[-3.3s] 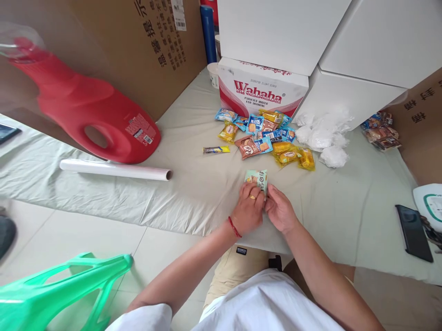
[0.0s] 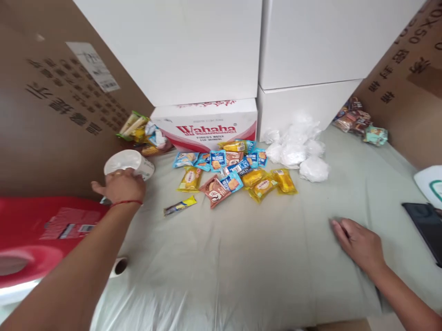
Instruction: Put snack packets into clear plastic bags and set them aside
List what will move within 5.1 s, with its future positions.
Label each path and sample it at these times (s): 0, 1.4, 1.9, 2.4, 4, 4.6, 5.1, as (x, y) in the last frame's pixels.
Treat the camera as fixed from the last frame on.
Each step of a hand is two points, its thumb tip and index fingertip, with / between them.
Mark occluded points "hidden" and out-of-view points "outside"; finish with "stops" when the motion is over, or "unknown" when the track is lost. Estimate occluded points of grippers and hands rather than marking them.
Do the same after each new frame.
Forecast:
white paper bowl: (129, 167) (292, 277) (305, 241) (353, 240) (370, 99) stops
crumpled plastic wad: (124, 165) hidden (274, 247) (270, 145) stops
translucent pink plastic bowl: (148, 143) (148, 143) (148, 143) (148, 143) (148, 143) (147, 143) (141, 171)
bunch of assorted snack packets: (144, 132) (144, 132) (144, 132) (144, 132) (144, 132) (143, 134) (138, 160)
left hand: (146, 171)/(140, 176) (274, 264)/(280, 246) (283, 257)/(275, 244) unknown
right hand: (335, 226)/(349, 240) (303, 256)/(280, 227) (329, 220)/(303, 216) (373, 228)/(351, 215) (357, 180)/(350, 180) unknown

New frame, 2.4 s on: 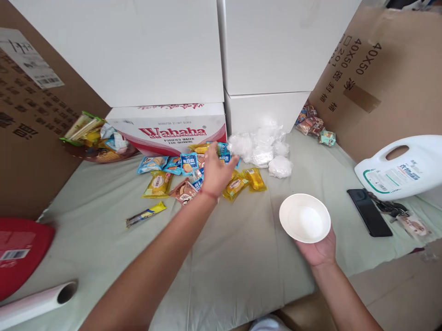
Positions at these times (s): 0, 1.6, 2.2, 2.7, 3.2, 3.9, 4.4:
white paper bowl: (305, 219) (313, 105) stops
translucent pink plastic bowl: (104, 149) (104, 149) (97, 148) (90, 179) (145, 171) (157, 153) (222, 199)
bunch of assorted snack packets: (97, 134) (97, 134) (92, 137) (86, 166) (154, 173) (179, 173) (179, 173)
right hand: (320, 208)/(306, 200) (309, 171)/(305, 172) unknown

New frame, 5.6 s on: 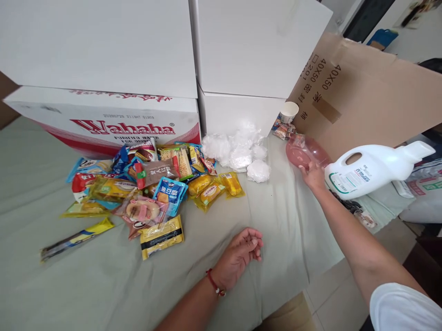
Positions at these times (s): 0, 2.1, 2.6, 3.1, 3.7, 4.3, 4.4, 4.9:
translucent pink plastic bowl: (307, 153) hidden (288, 119) stops
clear plastic sheet: hidden hidden hidden (224, 162) (232, 159) (239, 197) (238, 207) (212, 242)
left hand: (260, 240)/(262, 238) (256, 239)/(260, 238) (258, 251)/(261, 243) (234, 247)/(225, 246) (231, 245)/(224, 242) (234, 224)/(230, 213) (239, 226)/(230, 213) (225, 230)/(230, 233)

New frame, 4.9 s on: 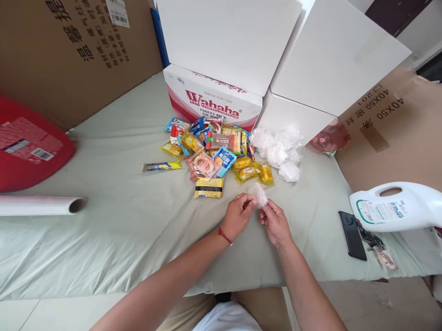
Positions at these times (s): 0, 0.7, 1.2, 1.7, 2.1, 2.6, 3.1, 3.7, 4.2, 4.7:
clear plastic sheet: (258, 195) (246, 204) (249, 211) (246, 213) (250, 222) (251, 216) (244, 218) (233, 214) (234, 216) (252, 215)
left hand: (256, 200)/(257, 205) (256, 212)/(252, 215) (244, 202)/(242, 203) (240, 193)/(234, 196) (245, 205)/(242, 200) (252, 210)/(252, 215) (240, 192)/(236, 197) (235, 188)/(231, 193) (234, 186)/(229, 191) (231, 183)/(226, 189)
right hand: (262, 202)/(258, 203) (255, 208)/(254, 206) (269, 212)/(273, 213) (278, 218)/(270, 219) (270, 216)/(275, 215) (262, 214)/(268, 210) (281, 213)/(285, 213) (258, 215)/(264, 223) (248, 218)/(255, 226) (288, 241)/(295, 252)

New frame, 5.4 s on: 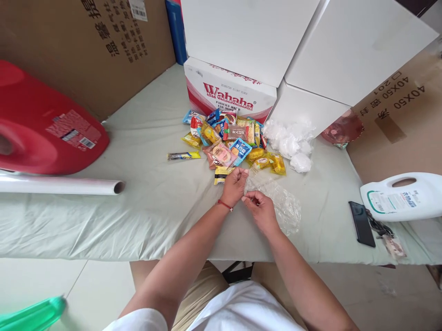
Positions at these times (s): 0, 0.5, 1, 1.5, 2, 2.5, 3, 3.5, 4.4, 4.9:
clear plastic sheet: (275, 202) (268, 205) (259, 219) (246, 215) (245, 228) (253, 217) (257, 218) (263, 220) (270, 223) (251, 233)
left hand: (249, 169)/(246, 178) (258, 201)/(258, 190) (226, 186)/(222, 192) (209, 170)/(207, 169) (225, 218)/(230, 206) (223, 223)/(224, 203) (232, 235)/(224, 203) (232, 244)/(223, 205) (238, 196)/(238, 189) (239, 200)/(239, 188)
right hand: (242, 198)/(244, 199) (285, 191)/(289, 195) (279, 208)/(282, 209) (278, 182)/(281, 183) (261, 213)/(264, 199) (285, 213)/(286, 204) (289, 224)/(288, 195) (319, 255)/(307, 253) (212, 267)/(209, 244) (243, 174)/(243, 175)

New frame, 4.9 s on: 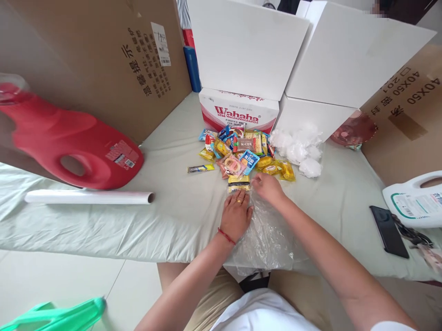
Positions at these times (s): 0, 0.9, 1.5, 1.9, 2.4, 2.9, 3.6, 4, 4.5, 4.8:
yellow snack packet with black stripe: (239, 184) (285, 197) (264, 213) stops
dark blue snack packet: (224, 133) (224, 133) (224, 133) (224, 133) (224, 133) (224, 133) (224, 133) (235, 132) (254, 130) (291, 191)
right hand: (253, 181)/(253, 183) (289, 188)/(286, 188) (266, 221)/(259, 206) (265, 212)/(260, 200) (218, 165)/(214, 160) (204, 152)/(210, 141) (236, 140)/(238, 139) (208, 133)/(217, 130) (246, 135)/(252, 119) (284, 193)/(290, 184)

